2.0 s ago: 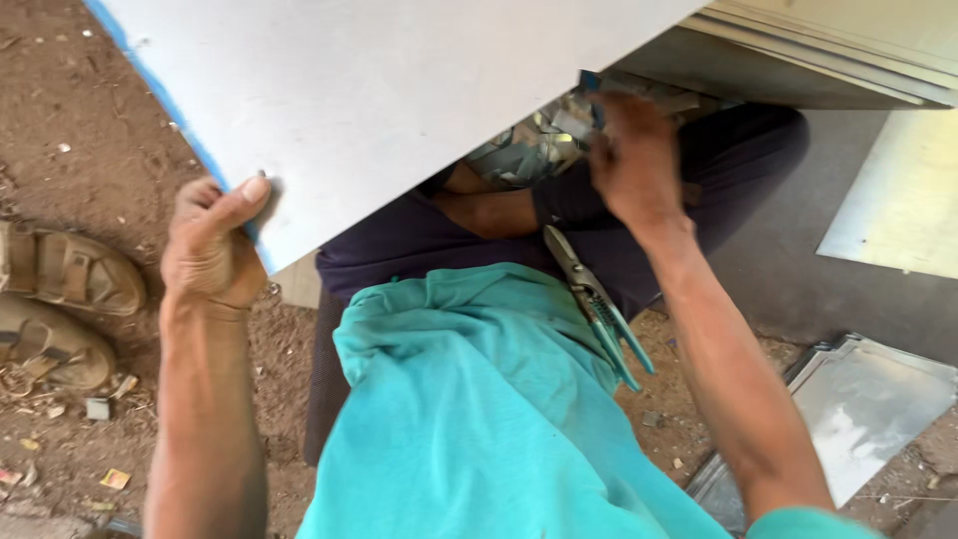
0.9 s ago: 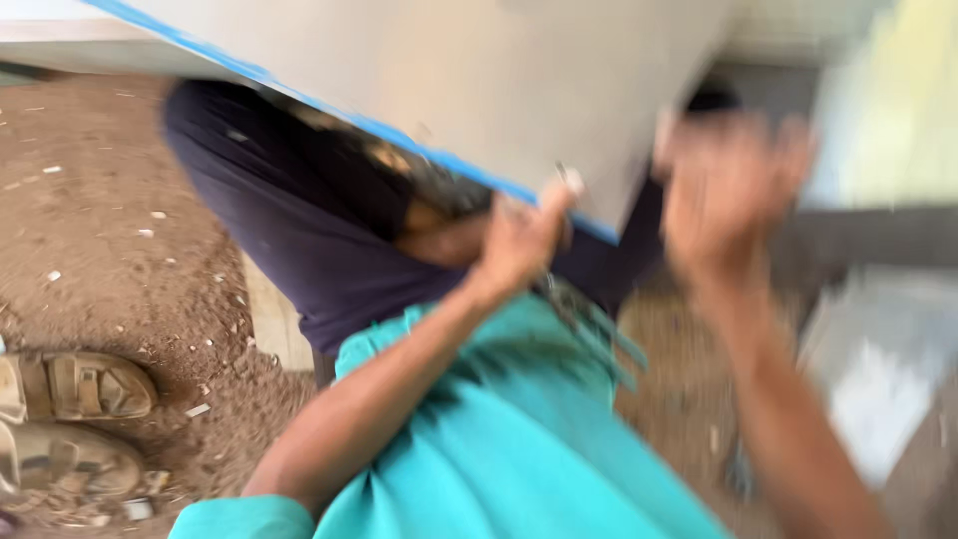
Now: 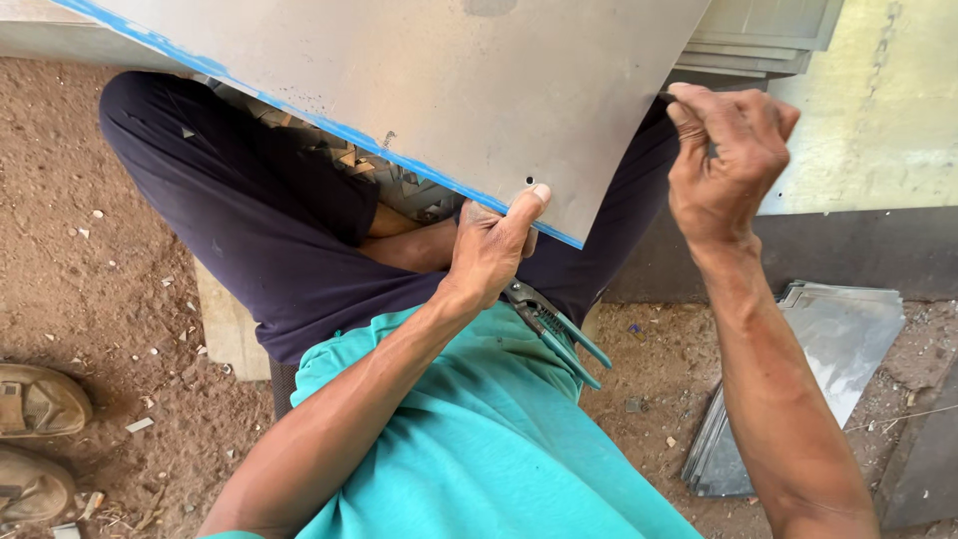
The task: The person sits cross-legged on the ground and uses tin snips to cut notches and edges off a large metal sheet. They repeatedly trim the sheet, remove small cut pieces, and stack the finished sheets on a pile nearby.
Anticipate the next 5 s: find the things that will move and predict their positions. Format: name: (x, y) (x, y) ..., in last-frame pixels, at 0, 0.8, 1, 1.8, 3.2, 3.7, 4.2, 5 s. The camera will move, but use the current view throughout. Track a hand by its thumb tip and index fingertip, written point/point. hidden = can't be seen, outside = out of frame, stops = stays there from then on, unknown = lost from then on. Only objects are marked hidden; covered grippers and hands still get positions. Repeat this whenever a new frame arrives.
large metal sheet with blue edge: (434, 90) (463, 119) (489, 114) (566, 112) (127, 135) (115, 103) (104, 90) (123, 121)
tin snips with teal handles: (548, 325) (548, 325) (539, 321) (648, 279) (397, 261) (380, 258) (367, 260) (468, 254)
left hand: (540, 194)/(522, 233) (498, 186)/(496, 195) (581, 201)/(579, 201) (656, 198)/(653, 195) (238, 248)/(247, 252) (255, 249)/(256, 258) (264, 259)/(271, 263) (241, 230)/(264, 220)
right hand: (667, 123)/(672, 99) (585, 374)/(595, 314) (570, 382)/(573, 357) (627, 358)/(608, 337) (436, 328)/(423, 312) (395, 308)/(405, 302) (381, 296)/(392, 294) (500, 303)/(496, 299)

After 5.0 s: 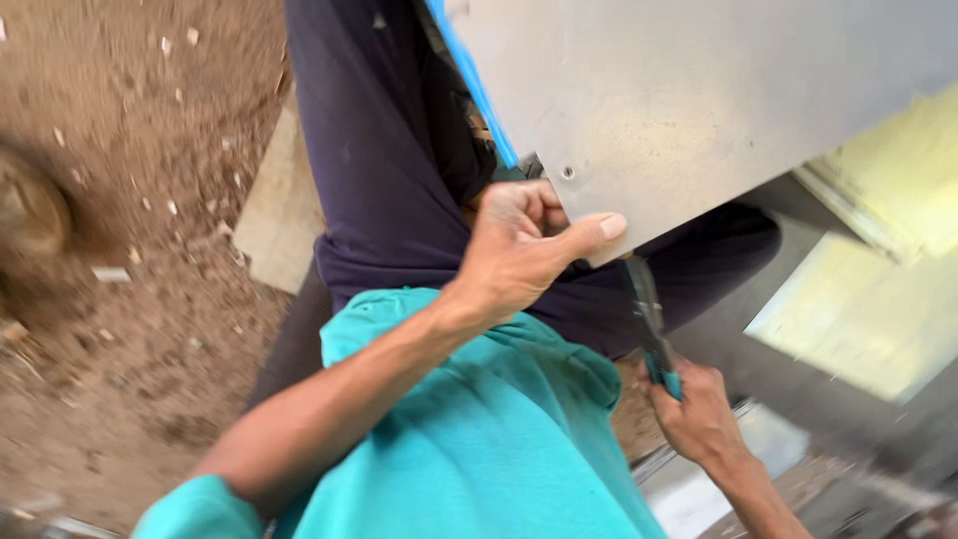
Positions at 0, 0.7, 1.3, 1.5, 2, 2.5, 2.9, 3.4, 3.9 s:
large metal sheet with blue edge: (681, 97) (678, 83) (808, 154) (845, 185) (891, 225) (807, 183) (770, 161) (737, 135) (903, 88)
tin snips with teal handles: (650, 322) (677, 253) (765, 348) (773, 380) (803, 375) (796, 349) (711, 315) (677, 293) (634, 304)
left hand: (605, 222)/(602, 215) (545, 195)/(556, 157) (719, 254)/(711, 234) (818, 308)/(802, 301) (842, 322)/(830, 314) (797, 306)/(783, 301) (685, 240)/(684, 222) (592, 107)/(605, 120) (787, 439)/(788, 421)
right hand: (659, 384)/(650, 375) (717, 326)/(707, 304) (694, 411)/(677, 373) (680, 429)/(674, 384) (696, 405)/(688, 387) (691, 390)/(681, 372) (696, 391)/(678, 361) (686, 377)/(677, 366) (647, 409)/(670, 372)

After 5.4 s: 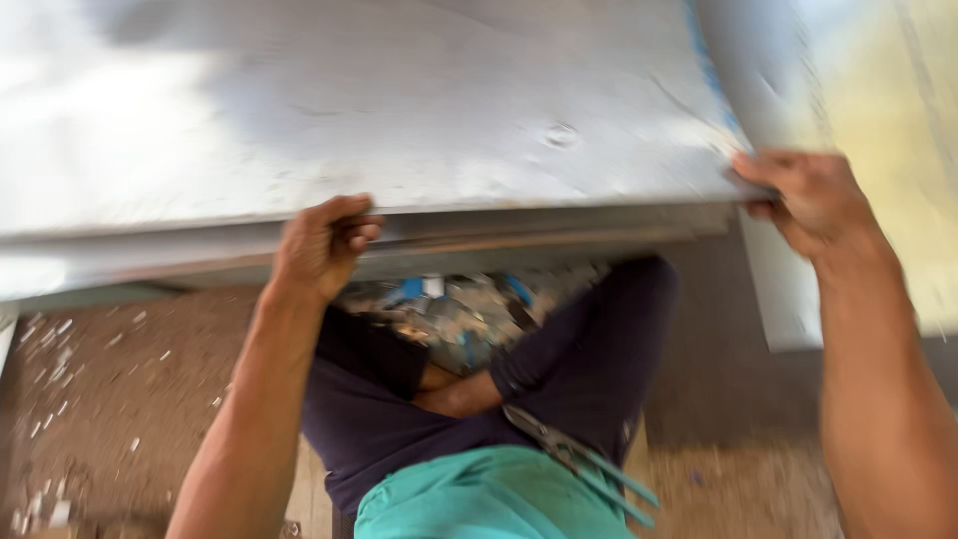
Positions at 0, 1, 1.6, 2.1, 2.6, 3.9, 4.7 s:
large metal sheet with blue edge: (389, 102) (579, 178) stops
left hand: (348, 197)/(349, 209) (398, 448)/(391, 438) (404, 447)/(398, 436) (403, 439)/(397, 435) (356, 388)/(345, 371) (461, 332)/(482, 326) (443, 327)/(482, 320)
right hand: (734, 159)/(733, 165) (451, 343)/(434, 335) (447, 345)/(437, 337) (394, 302)/(386, 299) (509, 372)/(500, 362) (466, 404)/(468, 394) (461, 408)/(463, 398)

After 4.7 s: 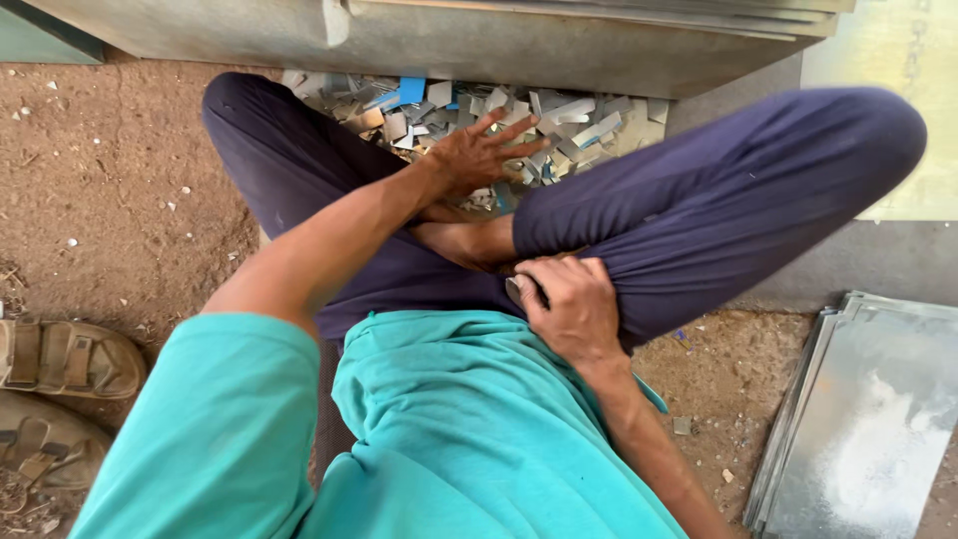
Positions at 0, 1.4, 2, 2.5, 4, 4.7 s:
left hand: (487, 191)/(532, 191) (477, 263)/(484, 247) (490, 269)/(505, 260) (542, 228)/(571, 222) (540, 196)/(580, 203) (640, 272)/(669, 242)
right hand: (526, 276)/(527, 267) (621, 322)/(629, 304) (736, 305)/(745, 295) (650, 291)/(675, 264) (637, 309)/(646, 296) (632, 336)/(644, 310)

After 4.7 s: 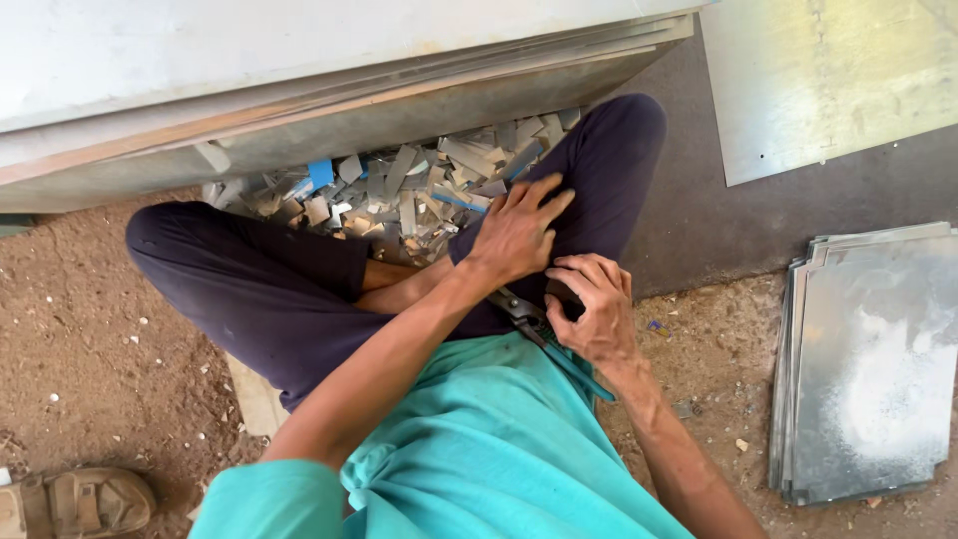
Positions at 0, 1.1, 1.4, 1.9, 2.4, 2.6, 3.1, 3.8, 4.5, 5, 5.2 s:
large plain metal sheet with yellowish sheen: (835, 82) outside (905, 3) (900, 247) (872, 62) (750, 29) (420, 85) (400, 55) (448, 88) stops
small dark metal marking gauge: (563, 295) (563, 295) (563, 295) (563, 295) (563, 295) (563, 295) (571, 296) (581, 297) (612, 176) (718, 167) (749, 212)
left hand: (547, 236)/(564, 198) (695, 189)/(677, 170) outside/(774, 10) outside outside outside (329, 274)/(327, 277) (539, 198)/(587, 116) (528, 167)/(624, 102) (515, 190)/(610, 122) (524, 179)/(608, 124)
right hand: (552, 300)/(553, 272) outside/(944, 75) outside/(950, 281) (803, 354)/(791, 355) (798, 269)/(788, 273) (779, 248)/(772, 254) (779, 244)/(778, 245) (572, 300)/(581, 284) (613, 163)/(621, 160) (719, 162)/(728, 159) (762, 208)/(748, 186)

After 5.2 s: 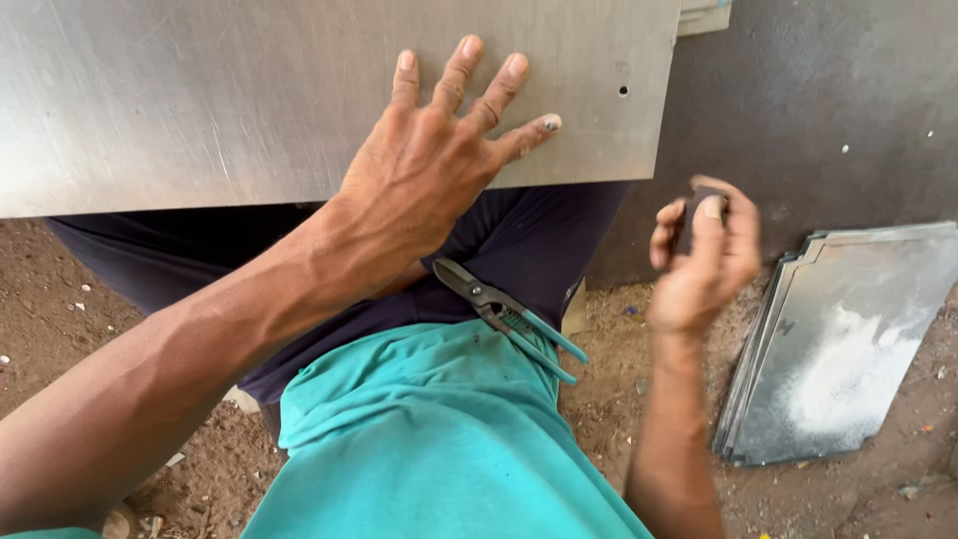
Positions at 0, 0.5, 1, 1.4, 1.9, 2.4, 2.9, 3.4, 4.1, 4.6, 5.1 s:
tin snips with teal handles: (506, 313) (506, 313) (506, 313) (506, 313) (517, 295) (422, 297) (374, 281) (470, 212) (535, 230) (518, 224) (520, 195)
large plain metal sheet with yellowish sheen: (322, 97) (328, 117) (308, 106) (297, 127) (426, 109) (258, 200) (258, 216) (288, 184) (325, 143) (320, 142) (293, 129)
small dark metal marking gauge: (699, 214) (639, 189) (521, 203) (572, 227) (547, 200) (547, 200) (547, 200) hidden hidden hidden hidden
left hand: (452, 176)/(545, 117) (456, 186)/(553, 119) (475, 189)/(557, 122) (486, 199)/(526, 153) (425, 199)/(444, 203) (310, 323)/(294, 275) (300, 314)/(304, 275) (338, 224)/(362, 204) (459, 144)/(484, 139) (457, 160)/(474, 165) (458, 174)/(473, 180)
right hand: (712, 213)/(702, 184) (633, 198)/(644, 183) (540, 210)/(548, 201) (581, 235)/(598, 203) (579, 343)/(572, 317) (547, 324)/(515, 301) (508, 293)/(493, 282) (537, 304)/(518, 280) (515, 327)/(505, 307) (497, 303)/(493, 301) (501, 282)/(499, 276)

